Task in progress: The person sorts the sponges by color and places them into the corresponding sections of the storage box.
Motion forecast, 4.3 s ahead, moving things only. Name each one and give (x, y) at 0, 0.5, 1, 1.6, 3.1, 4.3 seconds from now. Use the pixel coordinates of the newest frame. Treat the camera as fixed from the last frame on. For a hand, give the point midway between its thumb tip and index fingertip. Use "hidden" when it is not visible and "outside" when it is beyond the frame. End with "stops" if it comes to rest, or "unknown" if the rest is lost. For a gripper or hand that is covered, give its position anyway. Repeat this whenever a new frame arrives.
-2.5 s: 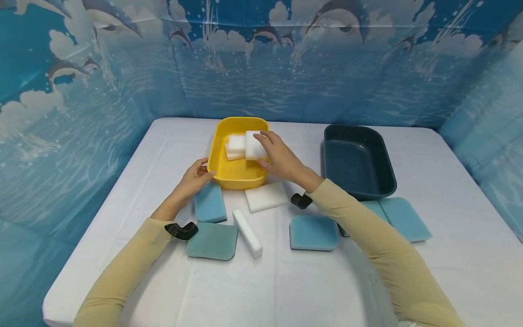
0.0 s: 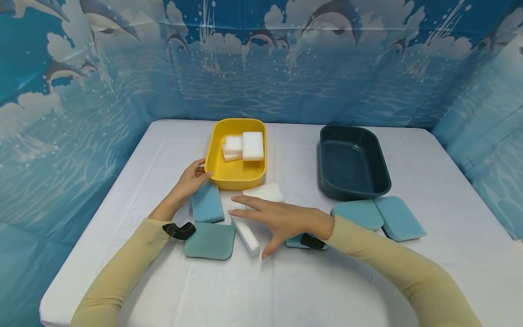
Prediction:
white sponge: (245, 233) (245, 233) (245, 232) (246, 223) (238, 157) (241, 159)
right hand: (254, 236) (253, 235) (251, 234) (251, 225) (244, 153) (250, 148)

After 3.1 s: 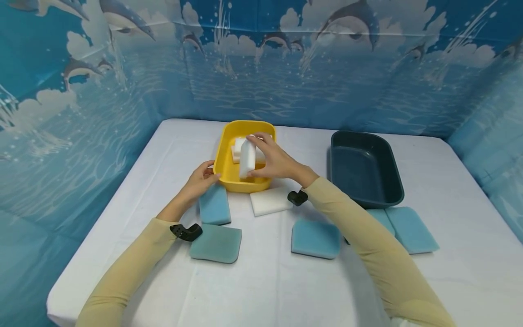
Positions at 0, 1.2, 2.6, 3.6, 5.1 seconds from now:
right hand: (255, 156) (260, 151) (283, 180) (292, 200) (295, 200)

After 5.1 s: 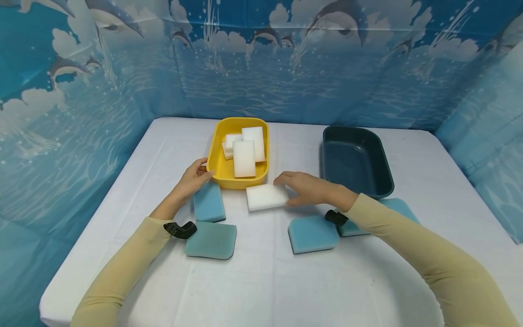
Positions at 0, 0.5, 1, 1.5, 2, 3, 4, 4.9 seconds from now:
white sponge: (267, 197) (269, 194) (268, 186) (263, 170) (253, 161) (236, 151) (232, 160) (232, 160)
right hand: (288, 195) (290, 194) (290, 186) (285, 171) (275, 162) (255, 152) (252, 157) (277, 167)

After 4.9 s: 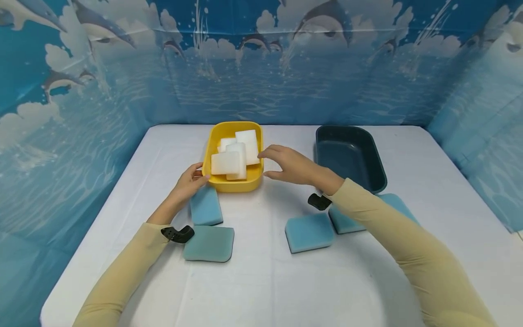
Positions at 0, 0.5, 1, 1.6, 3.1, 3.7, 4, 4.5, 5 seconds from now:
left hand: (214, 169) (215, 169) (214, 170) (205, 179) (209, 230) (212, 245) (211, 246) (211, 247) (213, 242)
right hand: (269, 167) (302, 184) (345, 195) (394, 195) (393, 169) stops

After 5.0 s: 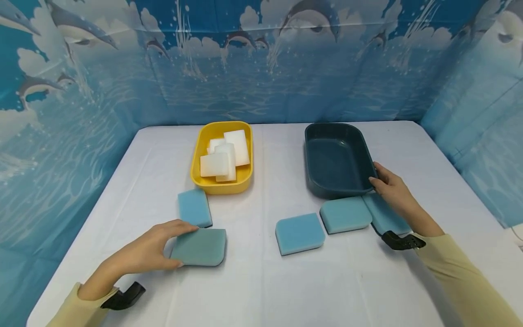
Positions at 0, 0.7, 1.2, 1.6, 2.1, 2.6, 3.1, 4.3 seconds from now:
teal green sponge: (199, 247) (228, 226) (247, 216) (253, 211) (266, 200) (279, 188) (291, 168) (333, 150)
left hand: (200, 245) (226, 223) (246, 214) (252, 208) (265, 198) (280, 186) (292, 167) (332, 149)

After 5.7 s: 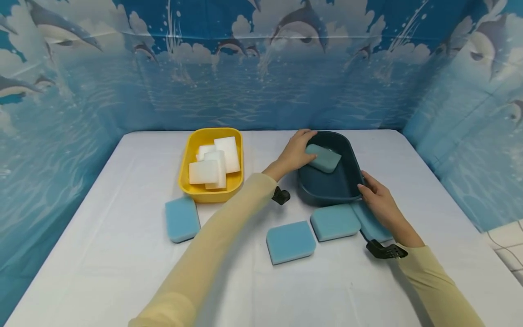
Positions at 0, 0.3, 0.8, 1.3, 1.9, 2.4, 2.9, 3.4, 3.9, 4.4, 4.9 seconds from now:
left hand: (325, 143) (325, 146) (322, 156) (320, 164) (311, 173) (301, 178) (290, 187) (275, 191) (267, 199) (256, 211) (236, 223)

